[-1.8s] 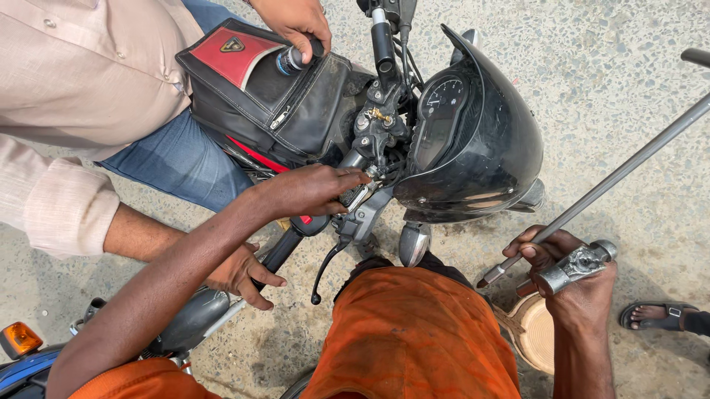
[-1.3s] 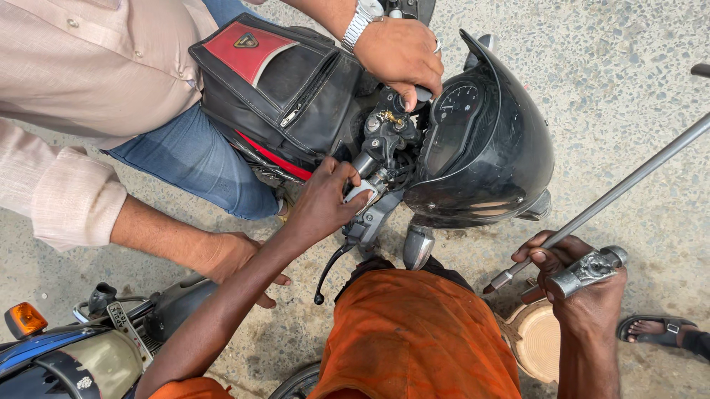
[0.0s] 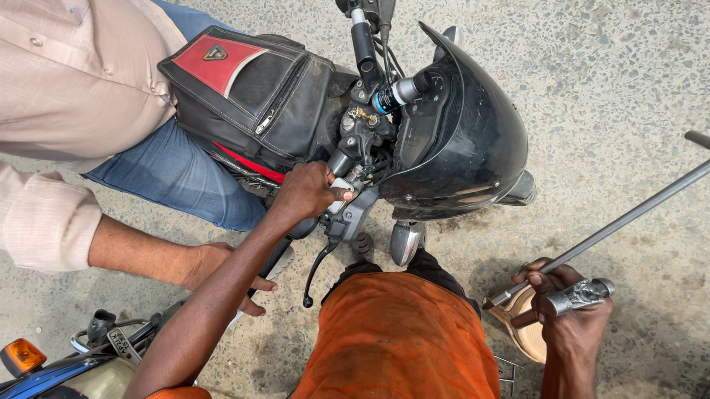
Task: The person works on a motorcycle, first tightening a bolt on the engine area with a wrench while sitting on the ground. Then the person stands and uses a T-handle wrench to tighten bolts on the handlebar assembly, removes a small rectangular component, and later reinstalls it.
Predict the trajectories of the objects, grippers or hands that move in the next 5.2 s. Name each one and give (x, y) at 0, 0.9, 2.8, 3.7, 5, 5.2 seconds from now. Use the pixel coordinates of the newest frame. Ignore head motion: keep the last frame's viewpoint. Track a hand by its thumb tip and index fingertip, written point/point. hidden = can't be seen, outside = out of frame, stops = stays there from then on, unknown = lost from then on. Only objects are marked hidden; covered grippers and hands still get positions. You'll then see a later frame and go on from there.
long T-handle wrench: (605, 232) (610, 235) (556, 328) (590, 330) hidden hidden
small metal hammer: (572, 299) (601, 294) (549, 339) (585, 345) hidden hidden
silver rectangular reservoir cover: (339, 191) (336, 194) hidden (545, 317) (335, 249) (332, 248)
left hand: (354, 199)/(328, 188) (338, 191)/(331, 180) unknown
right hand: (533, 278)/(535, 268) (562, 269)/(561, 264) (552, 329)/(553, 335) (545, 325)/(559, 322) (369, 173)/(369, 167) (376, 170)/(368, 168)

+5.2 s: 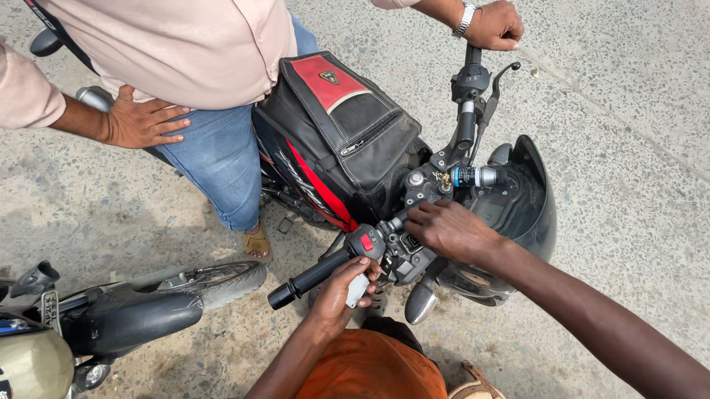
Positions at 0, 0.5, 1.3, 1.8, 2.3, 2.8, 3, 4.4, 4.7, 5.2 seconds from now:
silver rectangular reservoir cover: (357, 290) (362, 302) (392, 291) (393, 291) hidden hidden hidden hidden hidden hidden
black rubber reservoir diaphragm: (410, 242) (411, 258) (411, 288) (402, 288) (414, 289) (395, 297) (306, 328) (260, 342) (267, 339) (267, 339)
black front brake lever: hidden hidden hidden (355, 308) (355, 308) (355, 308) (355, 308) (312, 295) hidden hidden
left hand: (365, 260)/(375, 271) (359, 271)/(373, 280) (372, 256)/(401, 262) (378, 255)/(405, 263) (376, 252)/(414, 255) (385, 260)/(397, 267) (299, 293)/(309, 295) (238, 311)/(257, 312) (245, 307)/(266, 310) (245, 307)/(265, 309)
right hand: (423, 231)/(416, 226) (420, 233)/(407, 226) (420, 296)/(424, 294) (417, 308)/(415, 291) (425, 316)/(417, 288) (429, 318)/(423, 273) (362, 300)/(336, 261) (325, 292)/(300, 262) (329, 291)/(302, 261) (330, 311)/(300, 264)

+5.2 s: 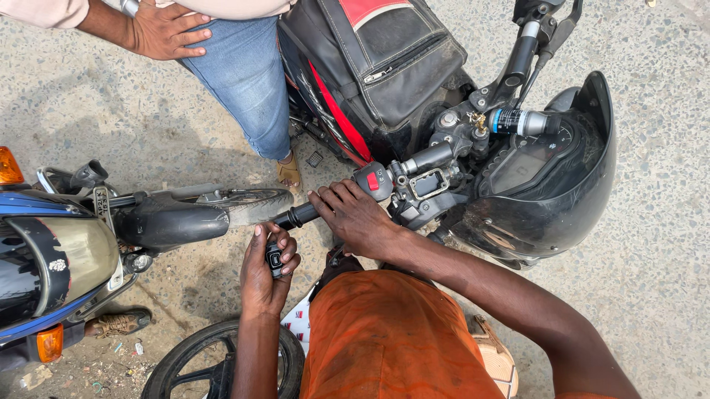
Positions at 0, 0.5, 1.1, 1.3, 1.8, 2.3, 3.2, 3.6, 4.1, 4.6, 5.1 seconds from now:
black rubber reservoir diaphragm: (274, 259) (279, 257) (284, 254) (284, 253) (288, 247) (295, 242) (300, 244) (295, 248) (304, 241) (293, 246) (284, 258)
black front brake lever: hidden hidden hidden (318, 224) hidden hidden hidden (354, 238) (354, 238) (348, 243) (344, 247)
left hand: (255, 227)/(274, 232) (262, 223)/(280, 228) (265, 221)/(285, 226) (267, 219)/(285, 226) (272, 213)/(291, 220) (280, 207)/(300, 214) (286, 209)/(306, 216) (279, 214)/(299, 219) (292, 209)/(310, 216) (276, 213)/(295, 219) (266, 227)/(286, 231)
right hand: (339, 244)/(313, 193) (339, 247)/(312, 194) (338, 237)/(314, 194) (331, 225)/(311, 192) (337, 243)/(312, 197) (351, 248)/(316, 200) (347, 242)/(313, 199) (358, 248)/(364, 229) (443, 234)/(455, 255) (360, 238)/(335, 200) (355, 229)/(330, 189)

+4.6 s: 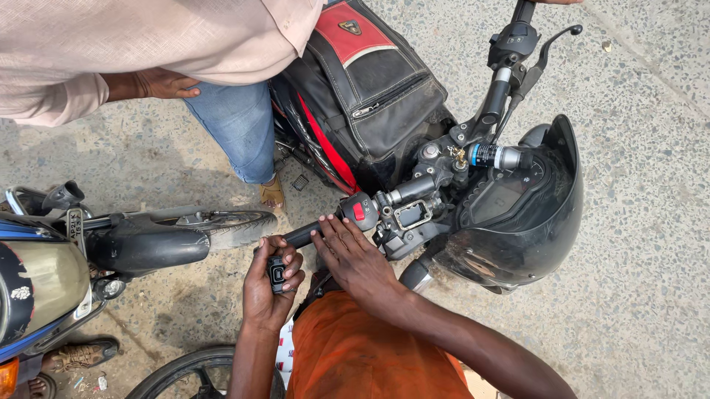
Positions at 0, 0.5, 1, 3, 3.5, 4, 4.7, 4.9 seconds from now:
black rubber reservoir diaphragm: (277, 274) (268, 287) (275, 282) outside hidden hidden hidden hidden
black front brake lever: (333, 271) (328, 275) (332, 268) hidden hidden hidden (325, 240) (315, 226)
left hand: (261, 241)/(280, 247) (250, 255)/(270, 259) (260, 250)/(279, 254) outside outside outside outside (284, 307)/(281, 303)
right hand: (345, 266)/(320, 228) (340, 257)/(316, 217) (340, 267)/(316, 214) (329, 202)/(311, 161) unknown

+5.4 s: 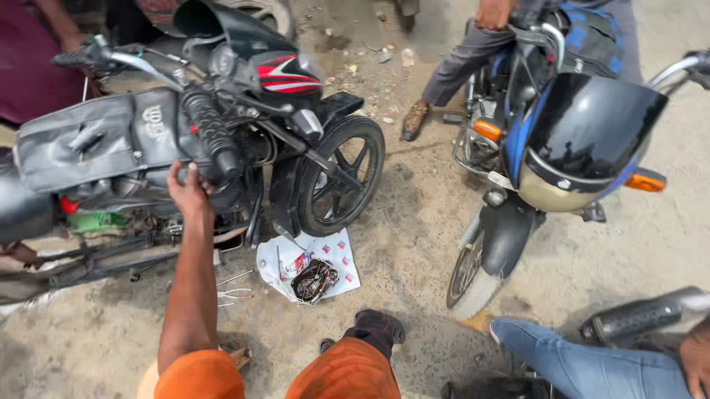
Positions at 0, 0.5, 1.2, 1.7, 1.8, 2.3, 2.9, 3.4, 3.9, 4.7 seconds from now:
black rubber reservoir diaphragm: hidden hidden (445, 290) (452, 323) (456, 319) (471, 313) (447, 299) (467, 323) (461, 315) (460, 314)
left hand: (190, 153)/(173, 150) (180, 115)/(188, 121) (477, 283)/(472, 289) (487, 325)/(475, 329) (491, 320)/(480, 324) (504, 312)/(492, 319) (478, 299)/(466, 305) (500, 328)/(488, 331) (494, 318)/(482, 323) (493, 315)/(482, 320)

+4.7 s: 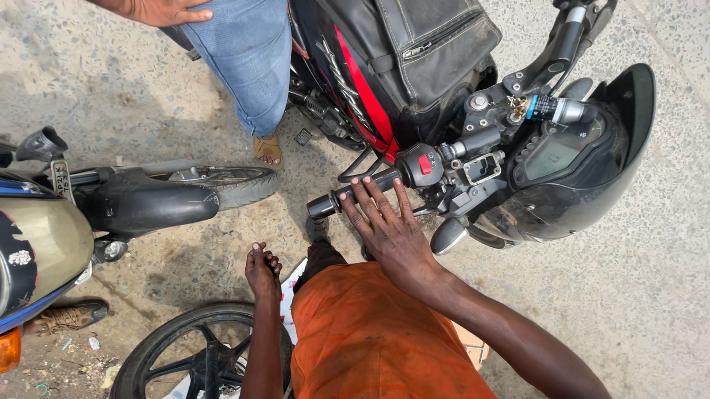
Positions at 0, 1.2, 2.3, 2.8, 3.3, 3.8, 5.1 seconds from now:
black rubber reservoir diaphragm: (271, 263) hidden (242, 275) (249, 259) (248, 259) (269, 236) (255, 245)
left hand: (251, 231)/(262, 234) (290, 235)/(292, 232) (235, 243)/(241, 236) (249, 229)/(251, 222) (247, 228)/(248, 220) (271, 214)/(273, 205) (256, 219)/(261, 212)
right hand: (381, 236)/(347, 193) (468, 225)/(472, 181) (431, 215)/(394, 177) (419, 257)/(428, 233) (472, 234)/(475, 178) (389, 240)/(376, 185) (389, 211)/(365, 171)

